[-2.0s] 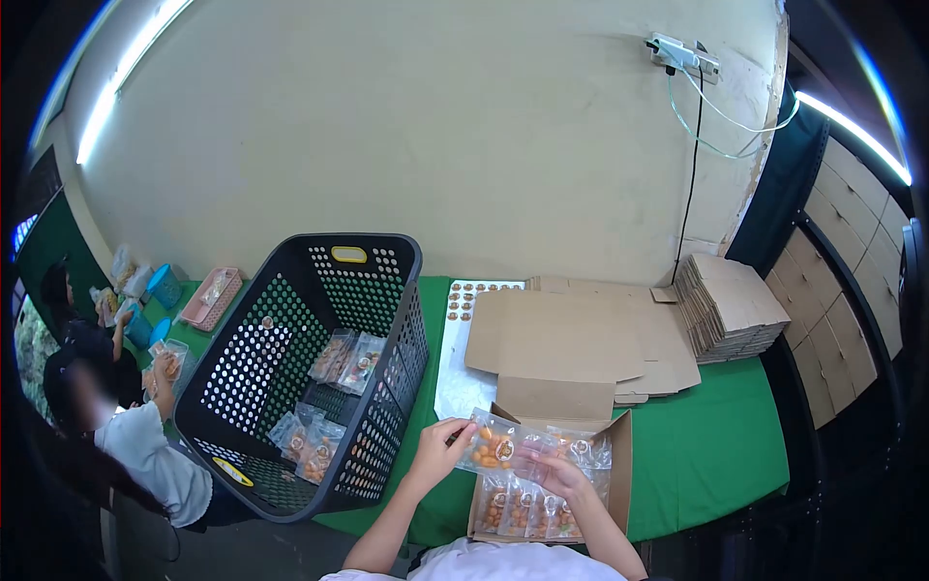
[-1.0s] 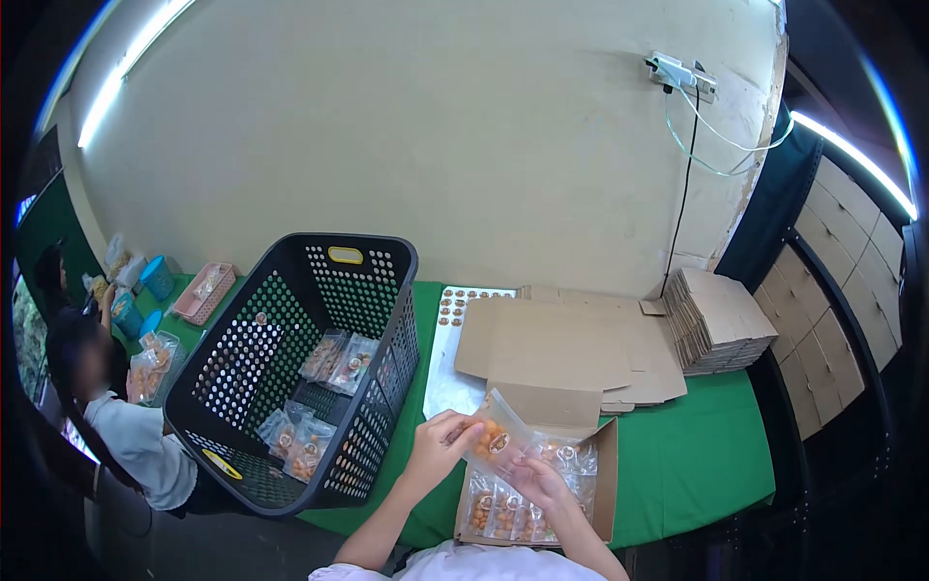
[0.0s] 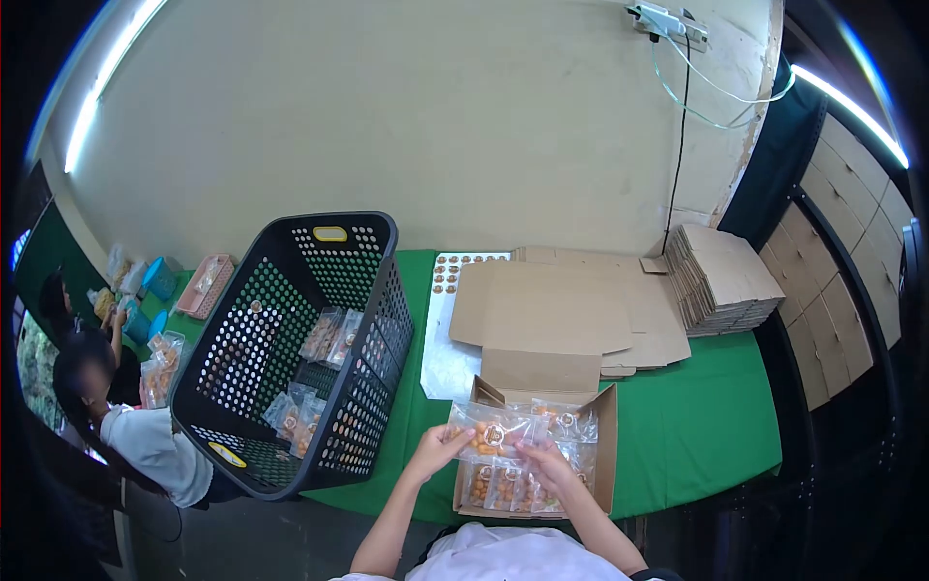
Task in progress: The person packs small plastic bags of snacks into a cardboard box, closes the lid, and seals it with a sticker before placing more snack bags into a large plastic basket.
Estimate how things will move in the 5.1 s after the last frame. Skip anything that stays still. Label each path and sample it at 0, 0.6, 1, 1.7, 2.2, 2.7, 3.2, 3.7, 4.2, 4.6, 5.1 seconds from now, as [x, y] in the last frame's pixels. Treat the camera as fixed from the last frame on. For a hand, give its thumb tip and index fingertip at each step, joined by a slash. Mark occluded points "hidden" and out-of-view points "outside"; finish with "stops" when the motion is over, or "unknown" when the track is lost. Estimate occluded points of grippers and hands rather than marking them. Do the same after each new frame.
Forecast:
clear bag of orange snacks: [491, 434] [522, 436] [511, 417] [507, 418] [503, 420] [492, 421] stops
clear bag of orange snacks: hidden hidden hidden hidden hidden hidden hidden hidden [305, 404] [198, 373] [243, 394]
left hand: [472, 434]/[473, 438] [503, 445]/[485, 424] [509, 432]/[493, 410] [524, 449]/[514, 419] [526, 455]/[518, 426] [495, 469]/[474, 430] [184, 401]/[197, 370] [172, 382]/[181, 366] [179, 383]/[185, 370] [193, 391]/[182, 369] [221, 421]/[222, 416]
right hand: [520, 445]/[517, 437] [538, 448]/[541, 440] [521, 417]/[539, 403] [527, 429]/[537, 412] [529, 444]/[542, 422] [527, 453]/[539, 426] [300, 331]/[305, 301] [253, 369]/[248, 360] [310, 406]/[309, 399] [203, 368]/[205, 362] [256, 334]/[255, 332]

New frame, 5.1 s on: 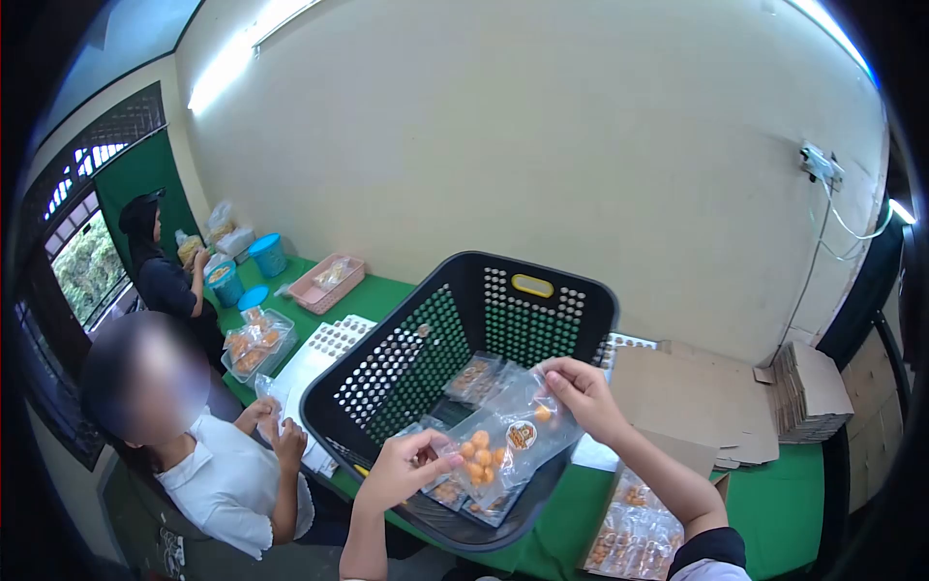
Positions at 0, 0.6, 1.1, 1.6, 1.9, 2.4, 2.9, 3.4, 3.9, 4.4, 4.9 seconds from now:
clear bag of orange snacks: [505, 437] [683, 496] [678, 490] [663, 509] [655, 516] [675, 513] [693, 509] [696, 502] [692, 488] stops
left hand: [457, 461]/[448, 454] [639, 520]/[630, 518] [652, 507]/[650, 522] [653, 526]/[648, 540] [655, 541]/[651, 544] [674, 526]/[670, 525] [685, 517]/[684, 516] [697, 513]/[692, 506] [687, 499]/[682, 492] [698, 497]/[693, 485] [700, 499]/[695, 490]
right hand: [550, 378]/[537, 374] [726, 467]/[718, 463] [729, 482]/[713, 483] [665, 532]/[661, 544] [669, 528]/[658, 533] [678, 526]/[669, 531] [705, 517]/[695, 514] [698, 507]/[689, 509] [700, 487]/[689, 491] stops

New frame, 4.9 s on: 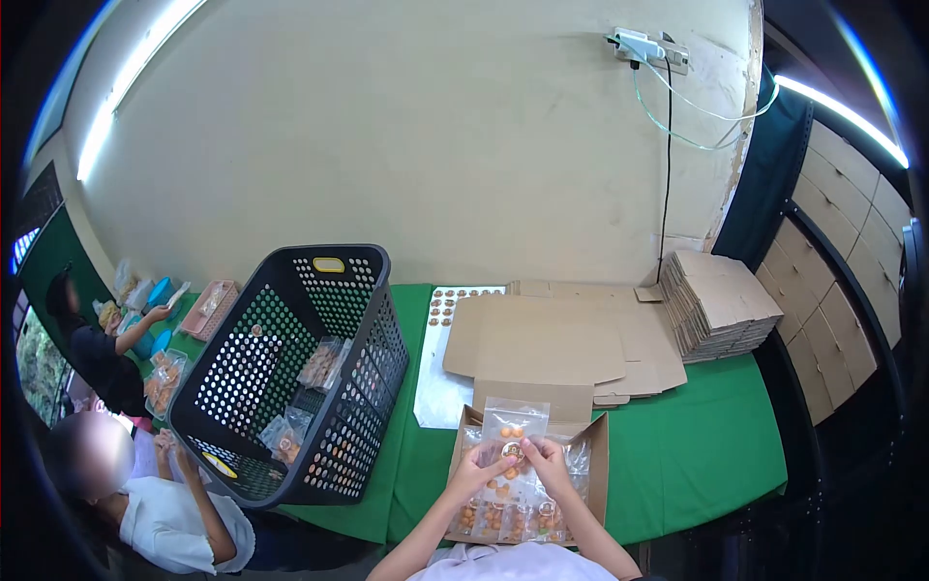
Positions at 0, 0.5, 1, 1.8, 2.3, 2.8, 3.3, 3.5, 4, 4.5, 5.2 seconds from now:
clear bag of orange snacks: [512, 444] [516, 439] [507, 437] [505, 442] [506, 449] [503, 451] [500, 440] [500, 441] [507, 439] [514, 444] [510, 467]
left hand: [514, 458]/[513, 447] [508, 445]/[511, 441] [505, 436]/[506, 441] [506, 451]/[503, 439] [498, 454]/[503, 448] [502, 447]/[504, 448] [503, 444]/[500, 442] [504, 449]/[503, 438] [511, 446]/[505, 437] [513, 448]/[512, 443] [516, 432]/[519, 431]

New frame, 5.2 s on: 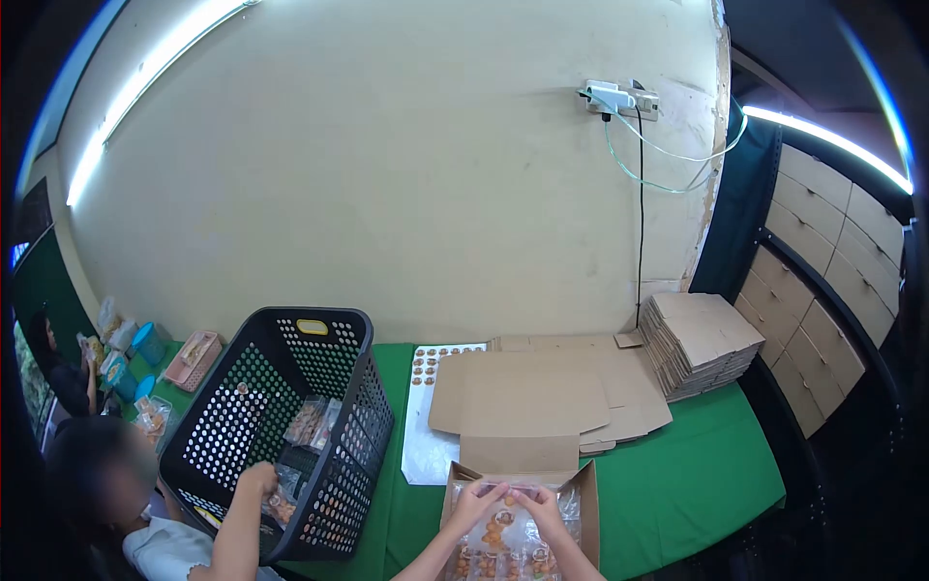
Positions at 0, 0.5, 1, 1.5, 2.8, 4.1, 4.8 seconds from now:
clear bag of orange snacks: [501, 520] [506, 512] [502, 511] [486, 494] [462, 501] [496, 526] [504, 548]
left hand: [504, 487]/[507, 485] [508, 486]/[504, 481] [488, 483]/[491, 480] [486, 486]/[488, 481] [452, 477]/[457, 485] [459, 524]/[453, 536] [472, 555]/[473, 556]
right hand: [515, 493]/[512, 492] [522, 489]/[523, 488] [531, 481]/[529, 482] [496, 497]/[502, 488] [481, 511]/[491, 518] [522, 538]/[537, 525] [533, 556]/[530, 552]

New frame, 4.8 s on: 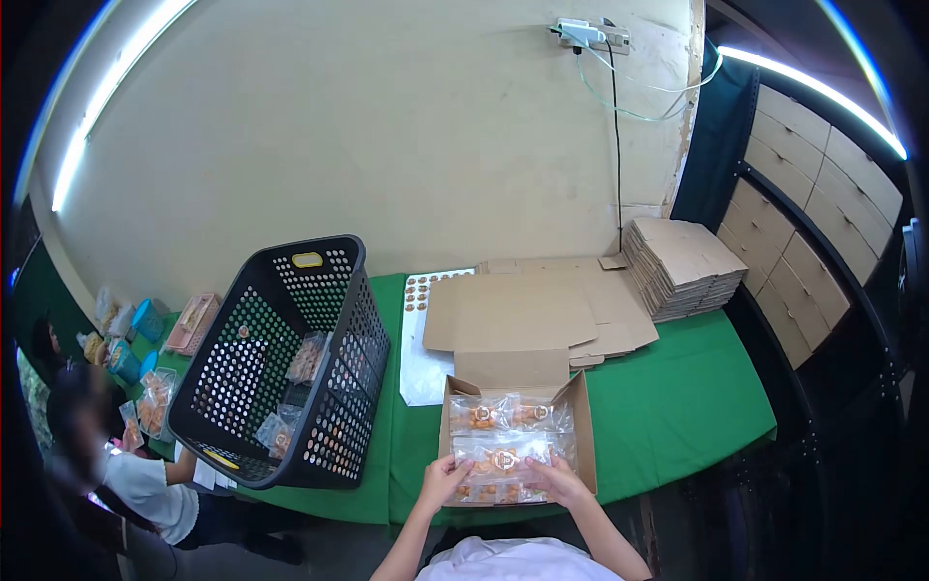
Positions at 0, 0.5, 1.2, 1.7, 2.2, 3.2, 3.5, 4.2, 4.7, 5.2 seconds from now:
clear bag of orange snacks: [502, 459] [543, 419] [535, 414] [537, 418] [535, 422] [535, 422] [535, 422] [535, 422] [535, 422] hidden
left hand: [471, 462]/[472, 465] [488, 463]/[474, 444] [464, 465]/[441, 439] [459, 470]/[442, 450] [424, 395]/[423, 393] [437, 359]/[437, 359] [439, 369]/[436, 369] [442, 427]/[438, 406] [441, 444]/[439, 421] [465, 465]/[433, 443]
right hand: [529, 461]/[527, 459] [550, 427]/[553, 424] [518, 422]/[525, 403] [523, 430]/[519, 417] [581, 354]/[584, 348] [568, 349]/[579, 345] [565, 348]/[569, 341] [581, 402]/[579, 393] [591, 405]/[586, 398] [569, 420]/[584, 400]

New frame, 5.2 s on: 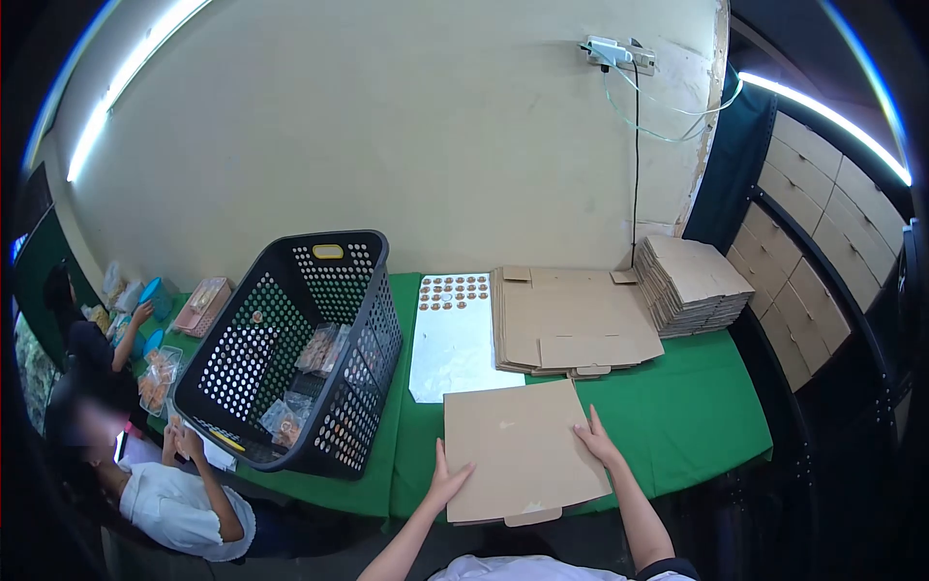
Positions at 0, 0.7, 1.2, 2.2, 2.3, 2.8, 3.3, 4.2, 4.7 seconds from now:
cardboard box with hinged lid: [523, 452] [516, 449] [514, 450] [515, 447] [516, 448] [515, 444] [513, 433] stops
small round sticker: [460, 305] [460, 305] [460, 305] [460, 305] [460, 305] [460, 305] [460, 305] [461, 305] [509, 419]
left hand: [472, 462]/[441, 439] [468, 461]/[444, 437] [463, 482]/[439, 461] [458, 489]/[437, 468] [458, 491]/[439, 470] [454, 489]/[439, 470] [465, 439]/[442, 417] [463, 416]/[440, 400] [463, 429]/[446, 413]
right hand: [575, 425]/[589, 407] [523, 522]/[524, 481] [528, 521]/[523, 486] [524, 518]/[523, 488] [525, 516]/[527, 487] [530, 492]/[534, 470] [518, 430]/[521, 417] [461, 306]/[466, 311] [517, 420]/[515, 418]

